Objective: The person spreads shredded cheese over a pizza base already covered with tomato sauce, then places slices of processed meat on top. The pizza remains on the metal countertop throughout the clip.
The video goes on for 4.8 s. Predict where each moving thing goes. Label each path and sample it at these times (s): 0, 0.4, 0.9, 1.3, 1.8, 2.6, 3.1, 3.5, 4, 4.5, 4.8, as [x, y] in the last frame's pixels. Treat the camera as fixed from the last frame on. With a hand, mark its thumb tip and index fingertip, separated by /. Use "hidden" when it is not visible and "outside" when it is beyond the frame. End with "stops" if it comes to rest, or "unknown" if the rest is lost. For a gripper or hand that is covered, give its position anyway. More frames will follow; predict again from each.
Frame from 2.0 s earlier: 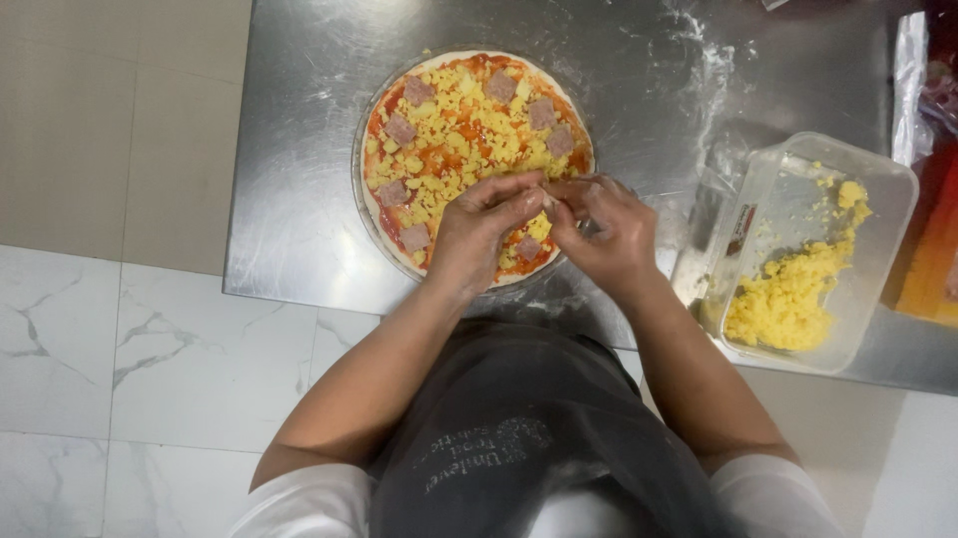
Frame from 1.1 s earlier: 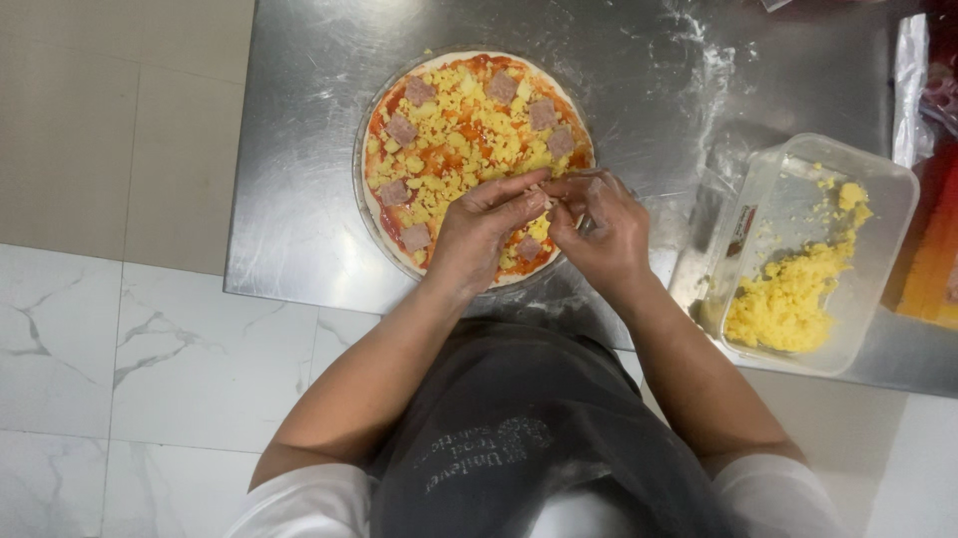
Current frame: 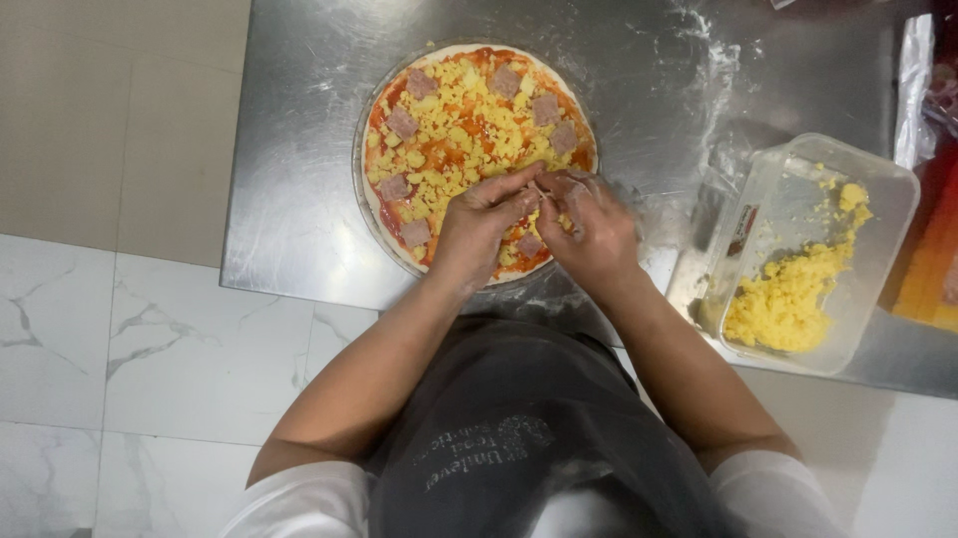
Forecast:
first stack of meat slices: [536, 190] [470, 172] [413, 152] [490, 157] [506, 168] [507, 157] [513, 159] [509, 161] [503, 182] [453, 166] [464, 125]
square meat slice: hidden [501, 131] [473, 78] stops
left hand: [531, 199]/[537, 170] [469, 180]/[457, 131] [405, 161]/[386, 112] [486, 160]/[485, 126] [499, 182]/[499, 153] [501, 174]/[502, 139] [510, 171]/[507, 140] [507, 173]/[505, 146] [500, 187]/[497, 165] [459, 169]/[461, 152] [457, 131]/[470, 113]
right hand: [547, 196]/[549, 177] [500, 133]/[498, 131] [472, 49]/[487, 35] [505, 168]/[508, 142] [519, 178]/[515, 155] [519, 169]/[519, 147] [522, 168]/[528, 140] [515, 174]/[530, 144] [511, 201]/[540, 155] [545, 129]/[542, 124] [528, 116]/[531, 107]

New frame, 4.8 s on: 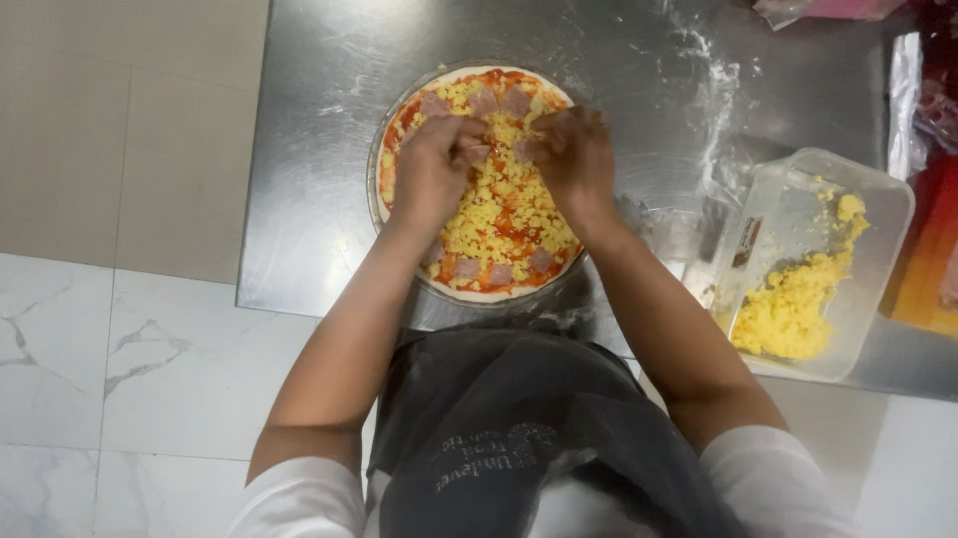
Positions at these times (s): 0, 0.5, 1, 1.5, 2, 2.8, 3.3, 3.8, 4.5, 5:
clear plastic wrapper: [663, 232] [663, 232] [686, 251] [738, 249] [753, 250] [764, 247] [739, 246] [700, 207] [313, 211] outside
second stack of meat slices: hidden hidden hidden hidden hidden hidden hidden hidden [197, 344] [4, 275]
left hand: [470, 152]/[481, 135] [471, 141]/[481, 100] [632, 289]/[615, 232] [668, 253]/[700, 247] [652, 245]/[653, 238] [668, 275]/[697, 203] [639, 240]/[637, 230] [656, 247]/[656, 231] [200, 347]/[202, 331] outside/[3, 264]
right hand: [537, 136]/[540, 128] [755, 205]/[760, 219] [647, 250]/[679, 215] [687, 273]/[691, 262] [676, 290]/[717, 260] [782, 263]/[776, 233] [723, 258]/[731, 227] [700, 230]/[705, 207] [440, 184]/[467, 173] outside

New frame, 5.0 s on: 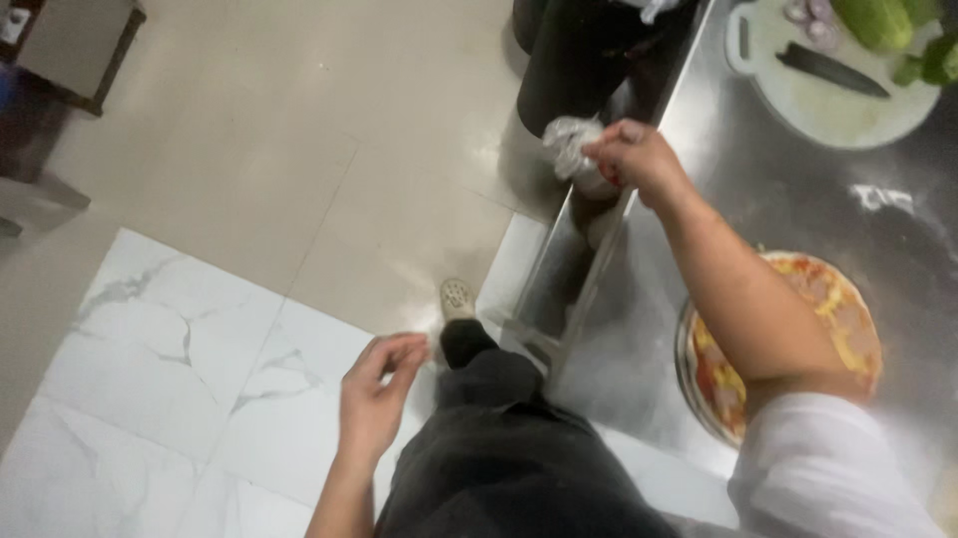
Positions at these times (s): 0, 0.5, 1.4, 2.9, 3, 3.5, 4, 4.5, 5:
clear plastic wrapper: [573, 146] outside hidden hidden hidden hidden hidden hidden hidden
second stack of meat slices: [421, 348] [385, 287] [641, 439] [797, 400] [810, 401] [753, 379] [765, 387] [811, 397] [813, 396]
square meat slice: hidden hidden hidden hidden hidden [836, 392] [837, 363] [856, 371] [856, 371]
left hand: [417, 350]/[419, 338] [382, 284]/[384, 279] [631, 435]/[638, 426] [789, 395]/[799, 369] [796, 400]/[807, 371] [760, 389]/[766, 358] [773, 399]/[775, 368] [808, 404]/[800, 376] [804, 403]/[801, 375]
right hand: [584, 138]/[595, 137] outside [651, 460]/[651, 443] [864, 409]/[859, 400] [842, 418]/[847, 402] [830, 391]/[826, 386] [823, 369]/[836, 357] [829, 415]/[833, 398] [821, 414]/[840, 400]

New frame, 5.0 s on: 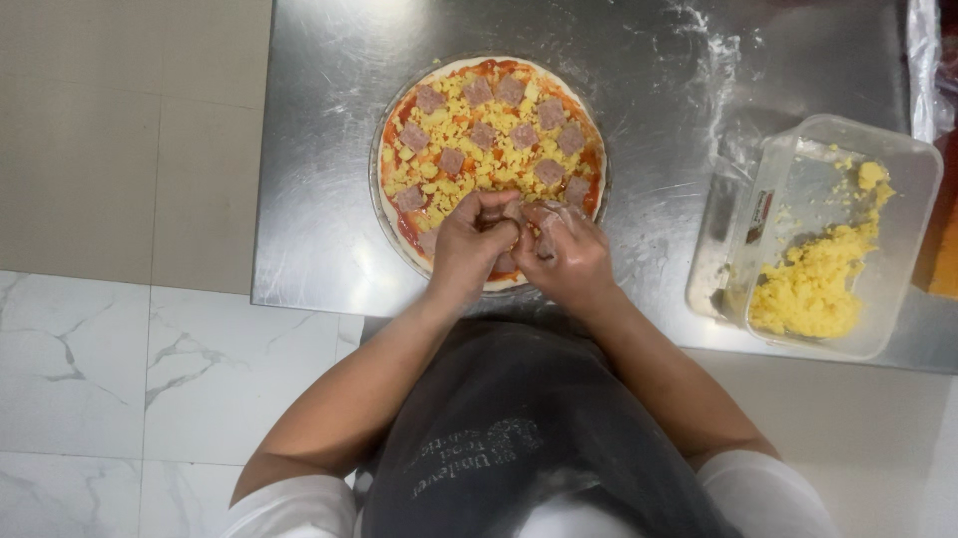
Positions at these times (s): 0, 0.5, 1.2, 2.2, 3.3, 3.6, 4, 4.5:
second stack of meat slices: [516, 214] [511, 218] [497, 221] [521, 222] [519, 231] [510, 241] [462, 178] [413, 199]
square meat slice: hidden hidden hidden hidden hidden hidden [537, 164] [472, 221]
left hand: [513, 225]/[514, 196] [505, 215]/[509, 204] [496, 221]/[508, 192] [504, 234]/[511, 202] [520, 251]/[532, 203] [514, 261]/[517, 203] [461, 204]/[471, 164] [409, 206]/[410, 173]
right hand: [524, 231]/[529, 208] [516, 232]/[522, 216] [547, 203]/[557, 196] [523, 239]/[533, 206] [540, 236]/[537, 216] [530, 240]/[529, 219] [532, 173]/[535, 169] [474, 206]/[480, 200]

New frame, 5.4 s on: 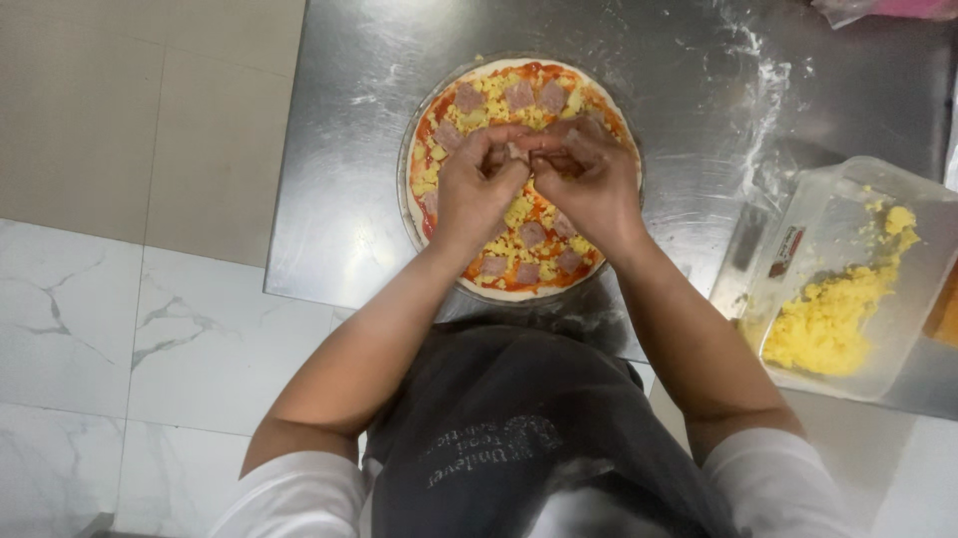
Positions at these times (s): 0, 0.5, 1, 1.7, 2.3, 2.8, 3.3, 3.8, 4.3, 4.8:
second stack of meat slices: [518, 152] [519, 169] [516, 175] [534, 189] [537, 212] [518, 198] [521, 169] [526, 131] [520, 168] [514, 175]
square meat slice: hidden hidden hidden hidden [555, 201] [575, 176] [549, 186] hidden hidden hidden
left hand: [519, 162]/[520, 131] [526, 186]/[532, 149] [524, 190]/[536, 160] [533, 194]/[534, 171] [534, 212]/[541, 195] [514, 189]/[517, 177] [506, 179]/[520, 161] [513, 149]/[523, 108] [516, 178]/[519, 143] [524, 192]/[527, 155]
right hand: [539, 163]/[528, 143] [532, 192]/[538, 159] [545, 181]/[546, 164] [560, 203]/[557, 185] [555, 211]/[562, 192] [573, 175]/[574, 173] [585, 163]/[598, 157] [534, 164]/[540, 134] [536, 186]/[537, 164] [531, 193]/[532, 179]

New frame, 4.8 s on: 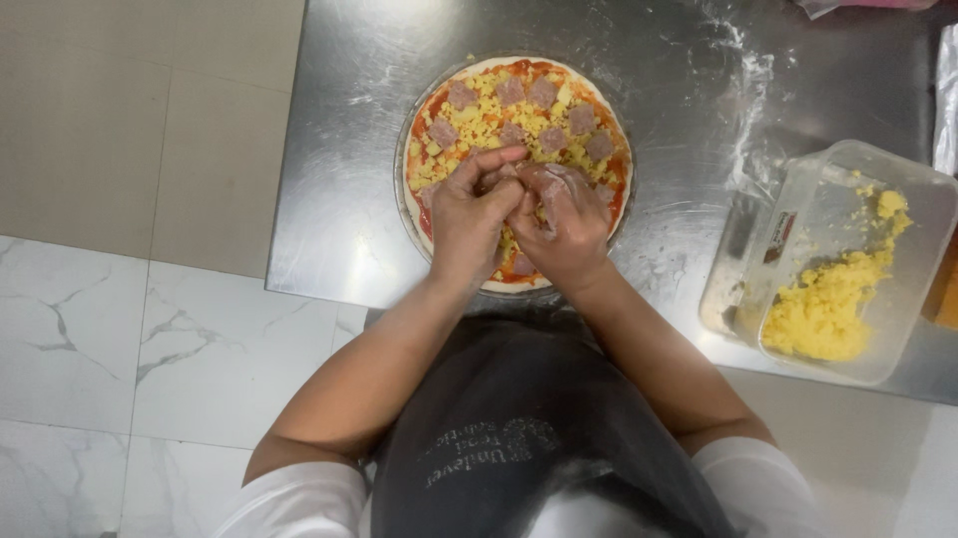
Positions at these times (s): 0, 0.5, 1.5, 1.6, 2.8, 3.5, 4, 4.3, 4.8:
second stack of meat slices: [510, 170] [516, 179] [513, 193] [507, 200] [524, 200] [520, 198] [517, 197] [505, 212] [478, 245]
left hand: [521, 187]/[523, 151] [509, 195]/[501, 147] [518, 221]/[517, 169] [515, 220]/[518, 176] [523, 221]/[525, 173] [541, 214]/[532, 161] [517, 209]/[516, 165] [503, 225]/[500, 154] [483, 260]/[469, 204]
right hand: [528, 188]/[528, 172] [534, 195]/[534, 170] [528, 211]/[533, 190] [521, 215]/[529, 195] [534, 211]/[538, 188] [535, 201]/[545, 170] [526, 206]/[528, 177] [520, 222]/[518, 202] [491, 258]/[491, 234]

